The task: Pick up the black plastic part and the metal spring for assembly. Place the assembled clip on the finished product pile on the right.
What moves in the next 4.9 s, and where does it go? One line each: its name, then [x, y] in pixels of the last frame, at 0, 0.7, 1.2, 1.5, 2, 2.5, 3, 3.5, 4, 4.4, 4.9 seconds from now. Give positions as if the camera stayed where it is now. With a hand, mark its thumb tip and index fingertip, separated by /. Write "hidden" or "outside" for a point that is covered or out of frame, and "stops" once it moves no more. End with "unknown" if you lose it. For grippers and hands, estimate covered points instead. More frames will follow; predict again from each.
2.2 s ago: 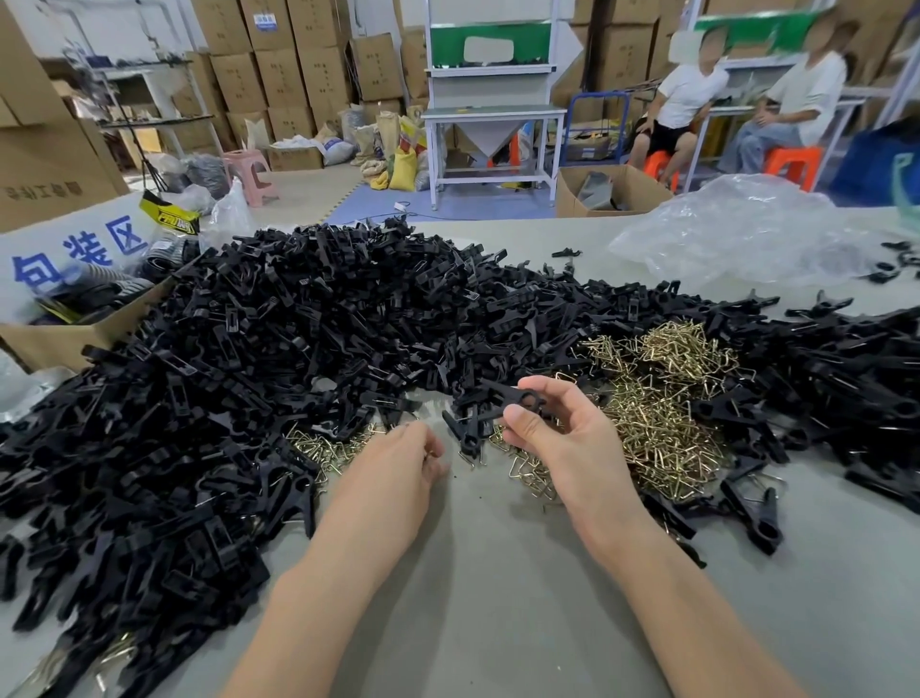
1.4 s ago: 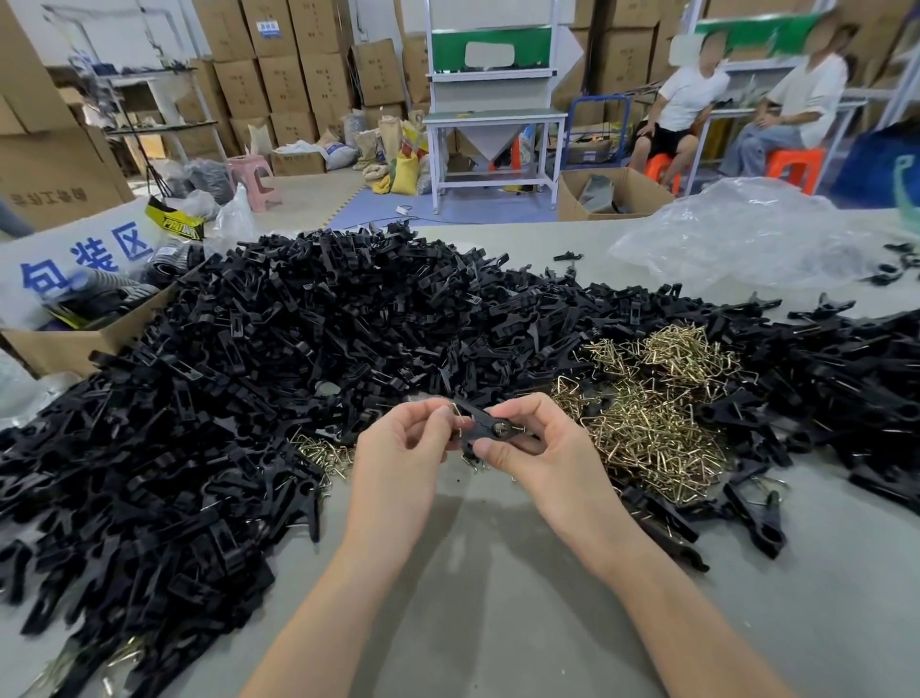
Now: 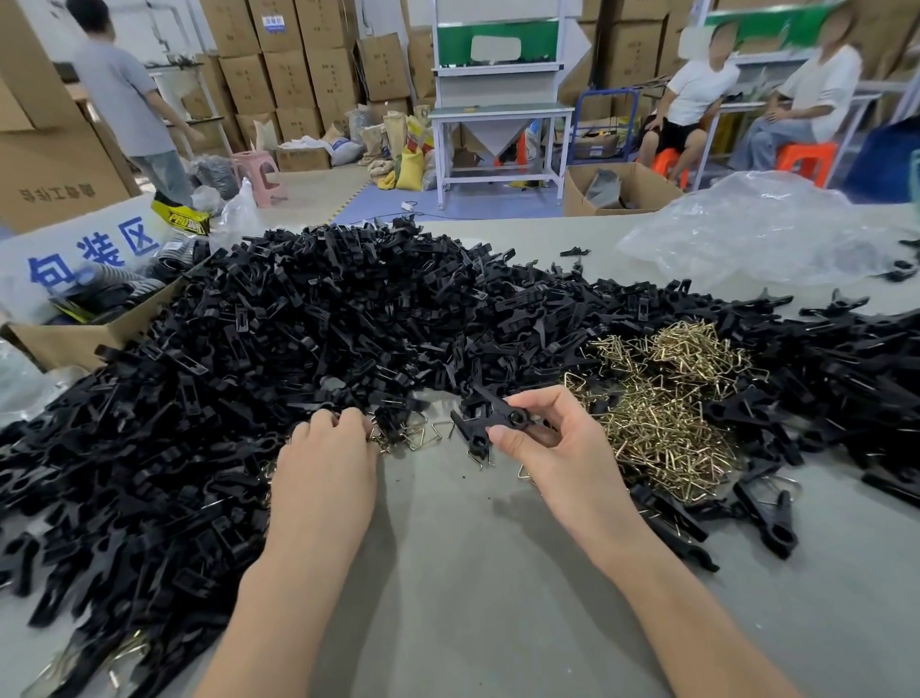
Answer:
black plastic clip: [497, 413] [494, 404] [508, 394] [507, 394] [507, 395] [503, 404] [494, 413] [478, 454] [473, 459] [558, 365] hidden
brass wire spring: hidden hidden hidden [480, 417] [478, 435] [453, 398] [469, 402] hidden hidden hidden hidden
left hand: [371, 435]/[362, 426] [450, 404]/[462, 394] [471, 418]/[487, 406] [475, 417]/[481, 422] [469, 414]/[483, 417] [446, 388]/[465, 400] [460, 402]/[477, 413] [480, 385]/[526, 433] [457, 394]/[514, 460] [414, 387]/[481, 424] [367, 411]/[341, 394]
right hand: [490, 432]/[507, 405] [495, 427]/[504, 396] [510, 417]/[517, 384] [508, 417]/[515, 385] [504, 417]/[515, 386] [491, 422]/[506, 397] [483, 434]/[500, 403] [457, 474]/[452, 439] [458, 479]/[446, 436] [537, 380]/[539, 348] [552, 351]/[545, 328]

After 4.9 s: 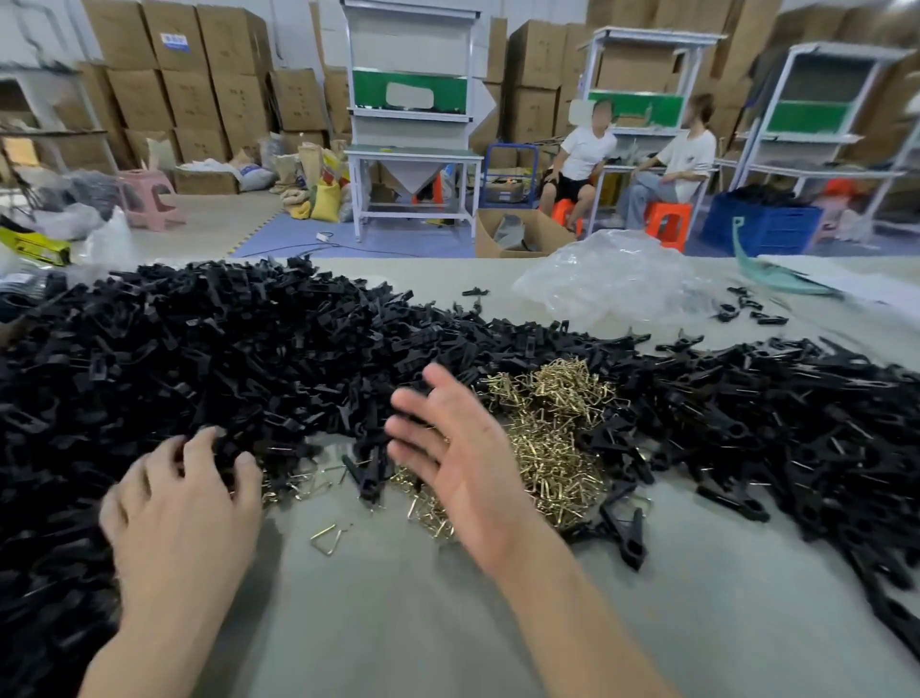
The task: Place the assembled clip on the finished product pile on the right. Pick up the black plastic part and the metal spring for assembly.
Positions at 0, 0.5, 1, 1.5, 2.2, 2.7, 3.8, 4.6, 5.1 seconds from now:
black plastic clip: hidden hidden hidden hidden hidden [405, 461] [367, 454] [446, 400] [475, 393]
black plastic clip half: hidden hidden hidden hidden hidden hidden hidden [465, 543] [450, 520]
left hand: [242, 463]/[213, 446] [257, 464]/[236, 469] [210, 440]/[237, 471] [255, 447]/[255, 460] [273, 441]/[287, 468] [377, 473]/[378, 490] [353, 463]/[368, 438] [438, 508]/[439, 474] [426, 510]/[447, 485]
right hand: [427, 395]/[424, 372] [374, 451]/[354, 432] [375, 451]/[356, 432] [376, 452]/[358, 433] [378, 454]/[359, 436] [377, 448]/[351, 455] [377, 462]/[375, 420] [477, 405]/[475, 389] [497, 396]/[494, 385]

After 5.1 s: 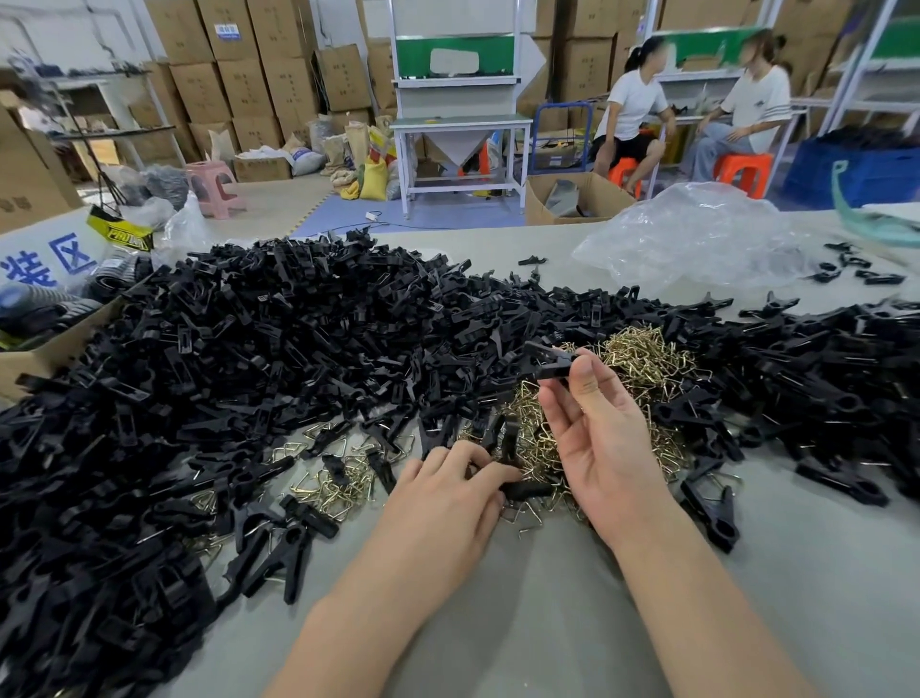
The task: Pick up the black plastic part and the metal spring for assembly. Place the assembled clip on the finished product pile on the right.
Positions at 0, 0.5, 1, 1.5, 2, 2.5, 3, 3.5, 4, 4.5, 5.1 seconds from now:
black plastic clip: [551, 361] [545, 364] [514, 379] [504, 384] [482, 398] [461, 410] [447, 425] [432, 469] [440, 475] [464, 404] hidden
black plastic clip half: [526, 491] [477, 466] [448, 431] [448, 541] stops
left hand: [501, 481]/[520, 456] [477, 479]/[493, 440] [438, 440]/[452, 419] [434, 434]/[458, 417] [421, 428]/[438, 411] [407, 414]/[400, 391] [416, 420]/[408, 397] [420, 410]/[461, 435] [424, 421]/[463, 441] [386, 400]/[413, 388] [363, 445]/[331, 425]
right hand: [576, 364]/[571, 353] [569, 365]/[563, 355] [541, 372]/[533, 361] [528, 378]/[519, 365] [502, 401]/[506, 382] [478, 414]/[485, 393] [453, 432]/[469, 414] [406, 486]/[408, 466] [421, 495]/[414, 479] [481, 417]/[480, 393] [509, 390]/[508, 362]

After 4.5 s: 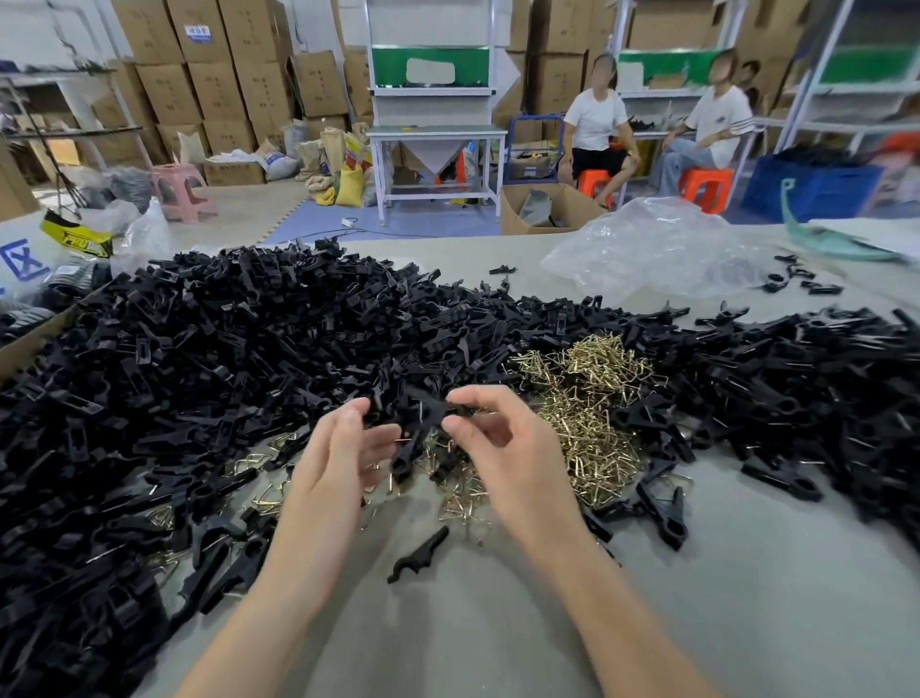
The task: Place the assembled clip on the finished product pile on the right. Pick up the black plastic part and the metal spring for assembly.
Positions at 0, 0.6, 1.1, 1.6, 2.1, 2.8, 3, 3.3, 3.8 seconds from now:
black plastic clip: hidden hidden hidden hidden [335, 446] [373, 443] [388, 448] [421, 492] [413, 433]
left hand: [351, 409]/[378, 397] [330, 454]/[298, 434] [340, 453]/[336, 423] [290, 418]/[287, 389] [366, 451]/[366, 430] [372, 456]/[376, 441] [394, 457]/[396, 448] [415, 495]/[423, 478] [401, 429]/[413, 419]
right hand: [446, 424]/[444, 401] [474, 397]/[474, 370] [451, 421]/[438, 390] [447, 423]/[434, 394] [448, 424]/[433, 394] [442, 428]/[425, 403] [438, 434]/[418, 410] [447, 435]/[424, 412] [432, 423]/[405, 417]

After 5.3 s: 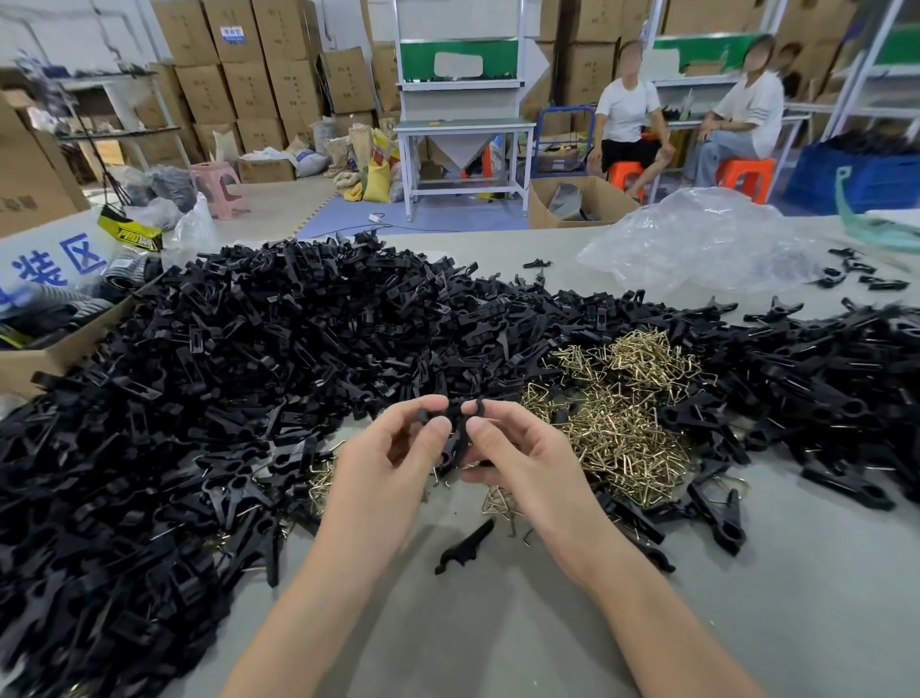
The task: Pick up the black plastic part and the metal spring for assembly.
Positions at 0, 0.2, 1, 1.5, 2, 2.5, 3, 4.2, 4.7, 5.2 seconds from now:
black plastic clip: [451, 432] [448, 427] [454, 435] [459, 438] [459, 438] [515, 388] [522, 386] [463, 425] [466, 430] [457, 449]
left hand: [440, 421]/[452, 405] [429, 414]/[445, 403] [438, 423]/[444, 411] [435, 418]/[461, 417] [439, 424]/[460, 415] [477, 467]/[487, 453] [485, 474]/[499, 452] [436, 423]/[430, 399] [442, 425]/[441, 407] [429, 406]/[469, 428]
right hand: [471, 424]/[459, 411] [464, 428]/[452, 411] [457, 437]/[446, 417] [462, 438]/[451, 407] [465, 438]/[457, 399] [513, 404]/[526, 377] [517, 396]/[533, 371] [473, 439]/[469, 407] [467, 445]/[467, 410] [426, 465]/[424, 430]

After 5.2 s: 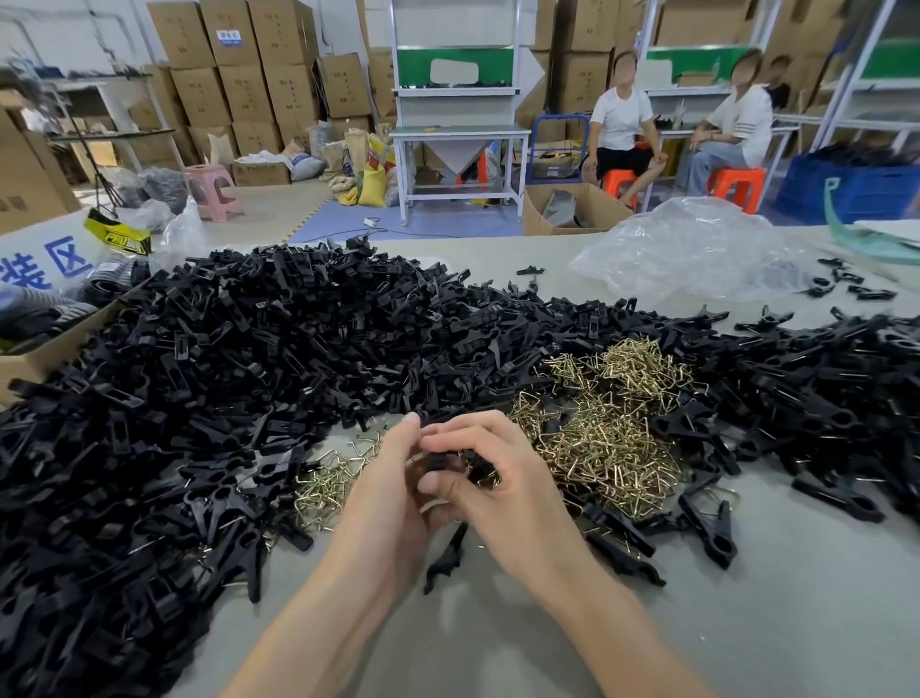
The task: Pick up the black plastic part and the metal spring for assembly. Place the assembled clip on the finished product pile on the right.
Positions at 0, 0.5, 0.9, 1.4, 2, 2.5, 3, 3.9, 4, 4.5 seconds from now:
black plastic clip: [446, 461] [443, 487] [428, 470] [452, 436] hidden hidden hidden hidden hidden hidden
black plastic clip half: hidden hidden hidden hidden hidden hidden [387, 395] [405, 451] [402, 444] [386, 414]
left hand: [418, 416]/[459, 438] [433, 419]/[477, 444] [418, 415]/[458, 443] [422, 431]/[436, 405] [373, 447]/[357, 417] [348, 453]/[328, 420] [369, 403]/[375, 374] [430, 426]/[457, 429] [429, 428]/[451, 418] [400, 424]/[412, 397]
right hand: [414, 477]/[413, 441] [413, 500]/[410, 481] [415, 481]/[410, 455] [460, 457]/[460, 418] [625, 321]/[585, 325] [492, 406]/[472, 391] [499, 403]/[477, 390] [427, 469]/[418, 446] [426, 474]/[415, 456] [468, 431]/[457, 408]

